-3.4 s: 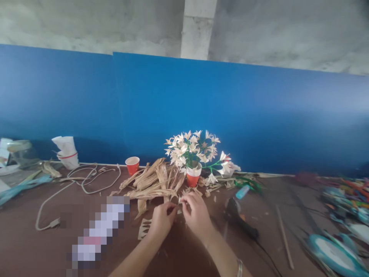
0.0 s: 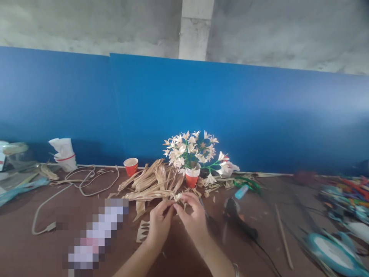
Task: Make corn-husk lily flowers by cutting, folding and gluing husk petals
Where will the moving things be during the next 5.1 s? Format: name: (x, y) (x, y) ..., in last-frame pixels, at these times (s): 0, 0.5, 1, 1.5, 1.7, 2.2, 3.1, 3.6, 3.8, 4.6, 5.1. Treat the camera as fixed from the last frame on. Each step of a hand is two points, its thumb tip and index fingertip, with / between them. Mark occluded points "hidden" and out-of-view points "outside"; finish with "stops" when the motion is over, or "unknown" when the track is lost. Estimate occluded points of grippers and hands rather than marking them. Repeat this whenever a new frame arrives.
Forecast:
small corn-husk lily flower: (177, 198) (179, 200) (180, 199) (180, 199) (178, 198) (176, 197) (178, 204) (177, 206) (177, 207) (177, 206) (177, 203)
left hand: (174, 205)/(177, 204) (178, 207)/(181, 212) (179, 208)/(181, 210) (180, 208)/(181, 209) (178, 207)/(178, 206) (176, 203)/(176, 203) (175, 207)/(177, 204) (174, 208)/(178, 207) (175, 208)/(179, 209) (174, 207)/(178, 208) (178, 207)/(179, 206)
right hand: (179, 204)/(179, 200) (177, 206)/(178, 207) (178, 205)/(179, 208) (180, 204)/(181, 209) (178, 205)/(178, 205) (185, 197)/(182, 200) (181, 202)/(182, 212) (181, 203)/(181, 213) (181, 202)/(181, 211) (185, 197)/(185, 206) (180, 203)/(180, 207)

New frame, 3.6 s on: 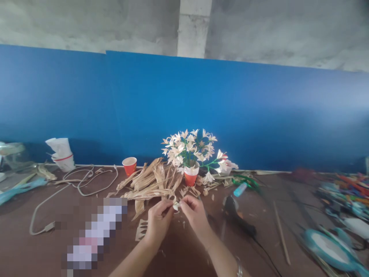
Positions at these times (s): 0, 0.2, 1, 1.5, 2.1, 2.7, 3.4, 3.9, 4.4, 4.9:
small corn-husk lily flower: (176, 205) (176, 205) (176, 205) (176, 201) (177, 199) (178, 199) (177, 200) (178, 200) (180, 199) (177, 194)
left hand: (173, 206)/(177, 205) (174, 207)/(178, 208) (173, 205)/(177, 206) (176, 206)/(178, 205) (178, 205)/(180, 205) (179, 204)/(179, 206) (180, 206)/(178, 211) (181, 206)/(179, 213) (181, 208)/(179, 208) (177, 201)/(175, 205)
right hand: (180, 202)/(180, 211) (180, 201)/(180, 210) (184, 195)/(184, 205) (179, 201)/(178, 206) (180, 201)/(179, 204) (180, 201)/(179, 204) (181, 202)/(179, 204) (181, 202)/(179, 205) (183, 199)/(182, 202) (193, 189)/(193, 201)

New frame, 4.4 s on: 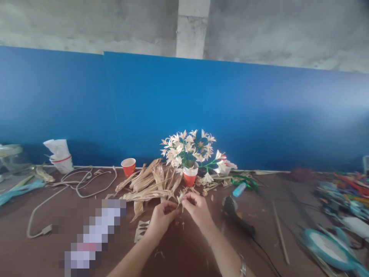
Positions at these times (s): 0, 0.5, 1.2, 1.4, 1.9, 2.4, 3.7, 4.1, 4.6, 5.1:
small corn-husk lily flower: (179, 199) (176, 195) (181, 197) (181, 198) (180, 196) (175, 194) (174, 194) (174, 194) (170, 192) (168, 190)
black hot glue gun: (234, 215) (234, 215) (234, 215) (234, 215) (234, 215) (230, 213) (188, 213) (188, 213) (223, 209) (235, 216)
left hand: (181, 208)/(178, 209) (176, 202)/(174, 206) (181, 209)/(180, 211) (178, 209)/(180, 210) (180, 206)/(178, 209) (177, 203)/(176, 206) (177, 203)/(174, 207) (177, 202)/(174, 207) (173, 200)/(171, 204) (170, 198)/(168, 202)
right hand: (183, 199)/(182, 203) (192, 189)/(192, 202) (180, 197)/(182, 204) (180, 198)/(181, 204) (197, 199)/(194, 194) (234, 219)/(229, 207) (189, 216)/(188, 220) (189, 216)/(187, 218) (226, 215)/(222, 210) (193, 211)/(191, 212)

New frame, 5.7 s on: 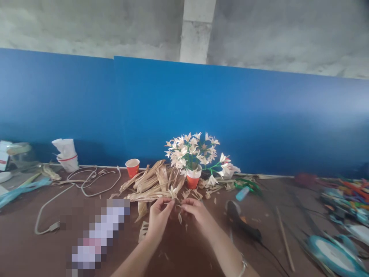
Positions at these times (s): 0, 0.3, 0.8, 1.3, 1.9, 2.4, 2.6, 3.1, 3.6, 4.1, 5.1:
small corn-husk lily flower: (174, 193) (175, 193) (175, 193) (176, 194) (183, 199) (170, 196) (172, 195) (176, 193) (175, 193) (172, 191) (179, 198)
cut corn-husk petal: hidden hidden hidden (178, 206) (179, 207) (186, 205) (184, 204) (178, 204) (177, 207) (178, 204) hidden
left hand: (175, 201)/(173, 203) (176, 202)/(175, 205) (175, 202)/(175, 205) (176, 203)/(175, 206) (177, 207)/(180, 210) (169, 200)/(169, 203) (172, 200)/(170, 203) (177, 202)/(174, 205) (177, 202)/(173, 205) (175, 200)/(172, 203) (180, 208)/(177, 212)
right hand: (181, 207)/(182, 207) (181, 209)/(180, 207) (181, 209)/(181, 212) (179, 205)/(178, 208) (180, 209)/(181, 215) (188, 206)/(186, 208) (184, 210)/(177, 203) (181, 205)/(179, 206) (179, 207)/(180, 202) (185, 199)/(182, 200) (186, 203)/(185, 205)

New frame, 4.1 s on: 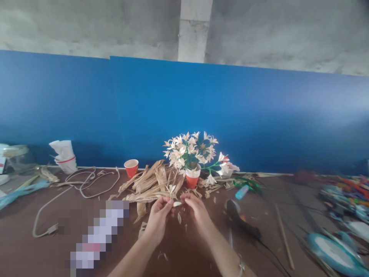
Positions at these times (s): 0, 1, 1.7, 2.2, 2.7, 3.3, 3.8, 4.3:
small corn-husk lily flower: (171, 191) (179, 198) (180, 198) (180, 199) (182, 199) (181, 201) stops
left hand: (175, 200)/(171, 203) (179, 208)/(177, 212) (181, 209)/(178, 214) (181, 210)/(178, 215) (180, 207)/(178, 210) (181, 210)/(178, 206) (180, 208)/(178, 209) (179, 207)/(177, 209)
right hand: (184, 198)/(181, 200) (186, 203)/(184, 205) (186, 204)/(185, 205) (187, 204)/(186, 207) (191, 194)/(189, 198) (185, 201)/(186, 208) (183, 204)/(185, 210) (182, 202)/(184, 210)

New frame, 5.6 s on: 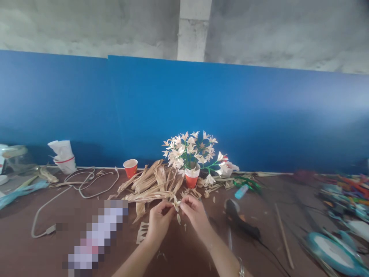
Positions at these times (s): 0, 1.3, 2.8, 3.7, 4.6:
small corn-husk lily flower: (176, 203) (185, 228) (181, 202) (177, 196) (176, 196)
black hot glue gun: (238, 218) (238, 218) (238, 218) hidden (191, 213)
left hand: (176, 208)/(176, 211) (186, 232)/(182, 231) (182, 212)/(180, 214) (178, 203)/(175, 211) (178, 204)/(176, 208)
right hand: (179, 202)/(182, 209) (184, 222)/(181, 220) (184, 207)/(186, 211) unknown

